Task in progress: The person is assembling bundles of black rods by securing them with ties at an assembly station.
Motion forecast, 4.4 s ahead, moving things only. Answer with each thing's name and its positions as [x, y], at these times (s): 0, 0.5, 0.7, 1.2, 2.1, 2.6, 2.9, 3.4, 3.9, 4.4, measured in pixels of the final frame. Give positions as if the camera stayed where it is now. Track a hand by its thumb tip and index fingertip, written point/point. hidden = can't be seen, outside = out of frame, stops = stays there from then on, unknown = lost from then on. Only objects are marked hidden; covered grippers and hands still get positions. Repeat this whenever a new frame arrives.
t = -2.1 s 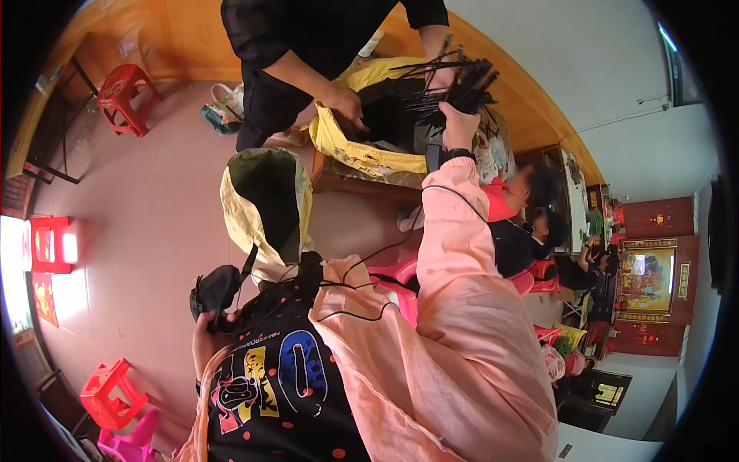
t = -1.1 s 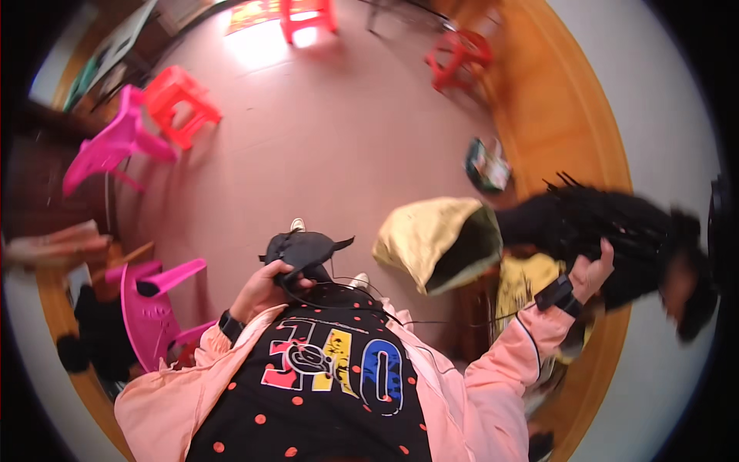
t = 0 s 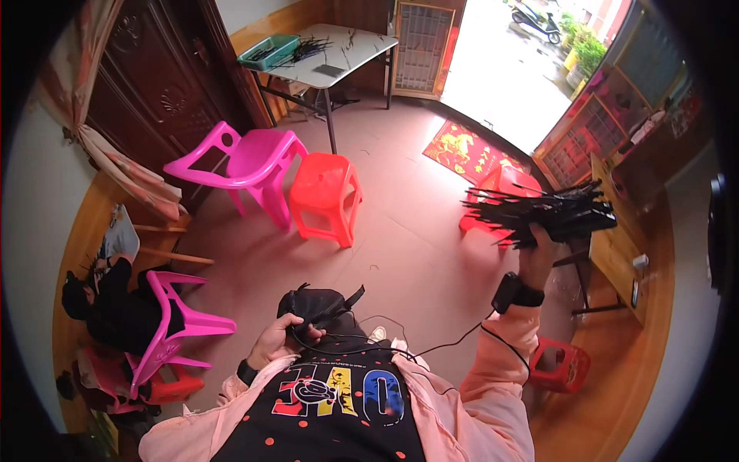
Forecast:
bundle of black rods: [540, 213] [495, 76] [480, 52] [424, 18] [334, 18] [297, 49] [294, 50] [312, 19] [303, 53] [303, 43]
black drawstring pouch: [314, 310] [373, 185] [383, 139] [376, 94] [333, 67] [338, 64] [337, 64] [335, 69] [335, 64] [331, 71]
left hand: [296, 319]/[311, 330] [361, 193]/[374, 200] [374, 149]/[386, 155] [375, 97]/[383, 102] [340, 68]/[348, 66] [346, 60]/[350, 58] [347, 58]/[350, 56] [342, 64]/[345, 64] [339, 59]/[344, 58] [336, 70]/[342, 67]
right hand: [534, 224]/[543, 206] [489, 88]/[489, 76] [475, 64]/[475, 54] [426, 28]/[423, 22] [338, 23]/[336, 22] [301, 48]/[295, 46] [300, 49]/[292, 47] [319, 23]/[315, 19] [308, 53]/[300, 54] [310, 48]/[305, 47]

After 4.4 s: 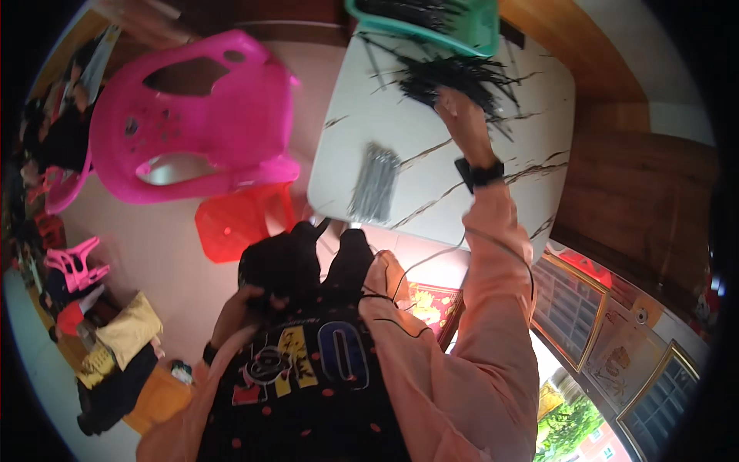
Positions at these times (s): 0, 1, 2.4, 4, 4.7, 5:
black drawstring pouch: [273, 266] [301, 259] [273, 275] [224, 229] [256, 237] [257, 239]
left hand: [258, 290]/[273, 297] [310, 290]/[302, 290] [328, 97]/[315, 109] [303, 74]/[290, 70] [296, 70]/[283, 66] [296, 67]/[284, 68]
right hand: [437, 109]/[439, 91] [311, 268]/[306, 286] [260, 294]/[262, 284] [220, 208]/[226, 204] [264, 212]/[268, 210] [255, 207]/[257, 205]

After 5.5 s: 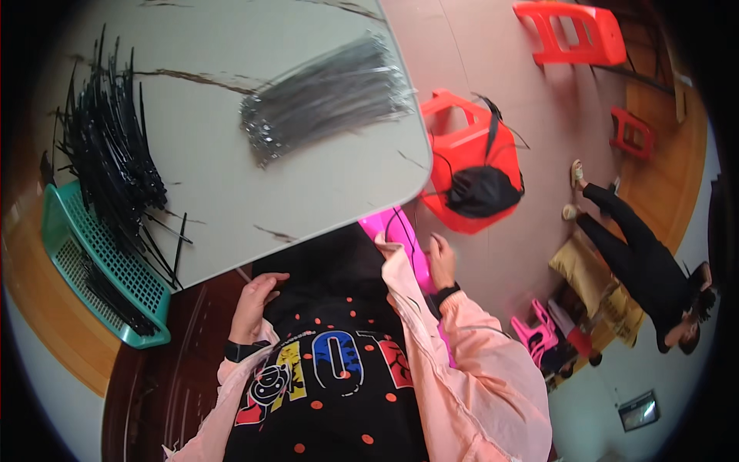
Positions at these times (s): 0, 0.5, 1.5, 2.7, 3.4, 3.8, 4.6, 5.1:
left hand: [271, 278]/[283, 275] [295, 265]/[300, 255] [235, 293]/[229, 287] [230, 339]/[226, 330] [307, 411]/[308, 409] [278, 382]/[271, 374] [299, 407]/[308, 399] [352, 342]/[359, 333]
right hand: [434, 240]/[433, 235] [440, 235]/[434, 230] [397, 292]/[385, 290] [303, 351]/[295, 362] [315, 334]/[314, 343] [303, 321]/[297, 331] [434, 289]/[417, 278] [374, 286]/[359, 282]

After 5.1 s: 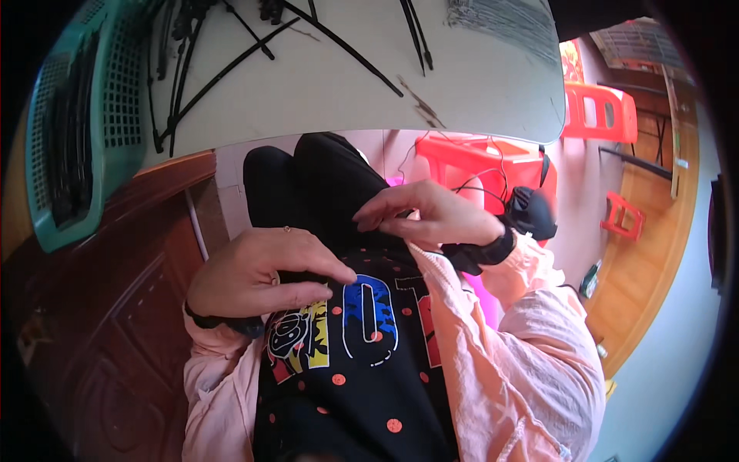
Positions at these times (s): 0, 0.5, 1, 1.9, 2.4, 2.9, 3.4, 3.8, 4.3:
hinged black rod: hidden hidden [200, 115] [195, 137] [232, 200] [263, 248] [295, 212] [319, 231] [295, 241]
left hand: [324, 300]/[346, 281] [333, 237]/[345, 225] [172, 188]/[182, 172] [186, 169]/[203, 146] [216, 202]/[240, 175] [274, 217]/[284, 199] [312, 205]/[319, 191] [304, 220]/[319, 199] [279, 235]/[299, 220]
right hand: [385, 225]/[360, 214] [369, 229]/[348, 225] [230, 147]/[211, 138] [232, 132]/[209, 128] [280, 223]/[257, 225] [334, 270]/[327, 245] [330, 250]/[329, 233] [343, 233]/[330, 228] [457, 130]/[445, 114]

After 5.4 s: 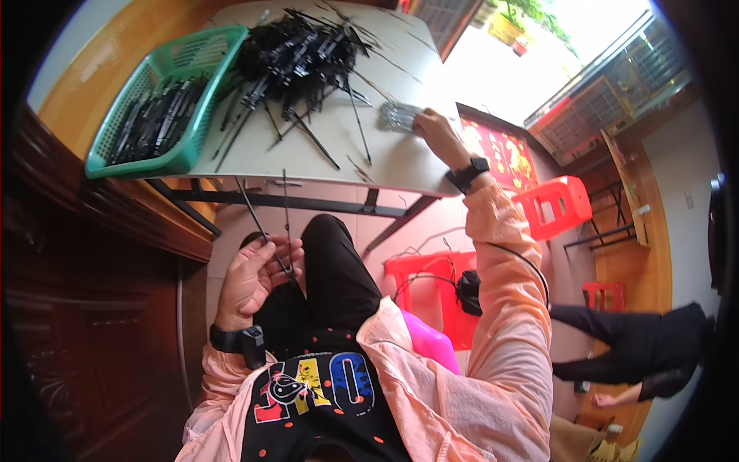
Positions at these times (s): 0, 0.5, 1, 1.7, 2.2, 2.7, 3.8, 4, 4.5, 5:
hinged black rod: [275, 237] [281, 241] [278, 242] [293, 251] [293, 252] [294, 253] [298, 248] [294, 245] [283, 248] [317, 263]
thin metal wire tie: hidden [407, 91] [320, 242] [315, 276] [314, 279] [314, 278] [318, 269] [316, 266] [310, 269] [326, 269]
left hand: [267, 242]/[281, 236] [273, 244]/[286, 240] [264, 239]/[282, 232] [279, 245]/[298, 242] unknown
right hand: [415, 128]/[416, 127] [411, 104]/[408, 102] [336, 249]/[334, 249] [328, 278]/[326, 277] [326, 279]/[324, 279] [326, 279]/[324, 278] [329, 270]/[328, 262] [326, 267]/[325, 260] [338, 258]/[333, 255] [358, 238]/[354, 241]

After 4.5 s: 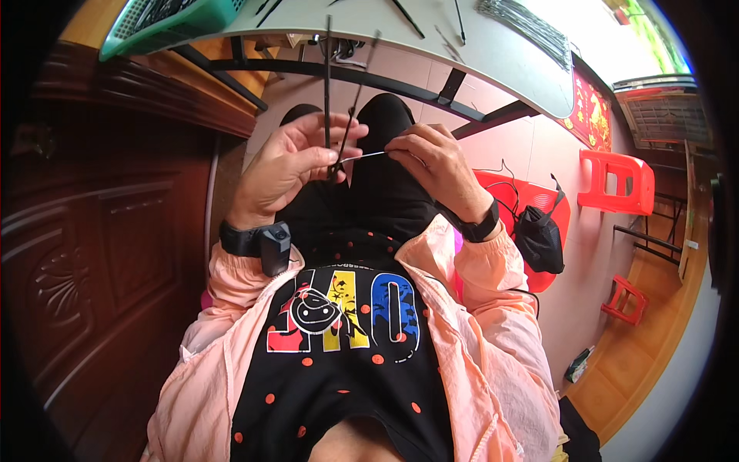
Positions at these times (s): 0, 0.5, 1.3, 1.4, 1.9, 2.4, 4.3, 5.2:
hinged black rod: [336, 121] [376, 148] [381, 144] [381, 143] [391, 142] [382, 129] hidden hidden
thin metal wire tie: [365, 155] [385, 158] [390, 149] [392, 147] [396, 150] [386, 133] hidden hidden
hinged black rod: hidden hidden hidden hidden hidden hidden outside [417, 134]
left hand: [335, 149]/[350, 119] [334, 190]/[352, 167] [349, 160]/[360, 157] [352, 160]/[362, 157] [358, 164]/[364, 158] [349, 155]/[358, 140] outside [365, 115]/[369, 96]
right hand: [404, 149]/[399, 143] [433, 131]/[426, 133] [439, 127]/[432, 132] [440, 127]/[433, 131] [442, 129]/[435, 134] [449, 132]/[435, 109] [423, 135]/[411, 128] [434, 127]/[416, 114]

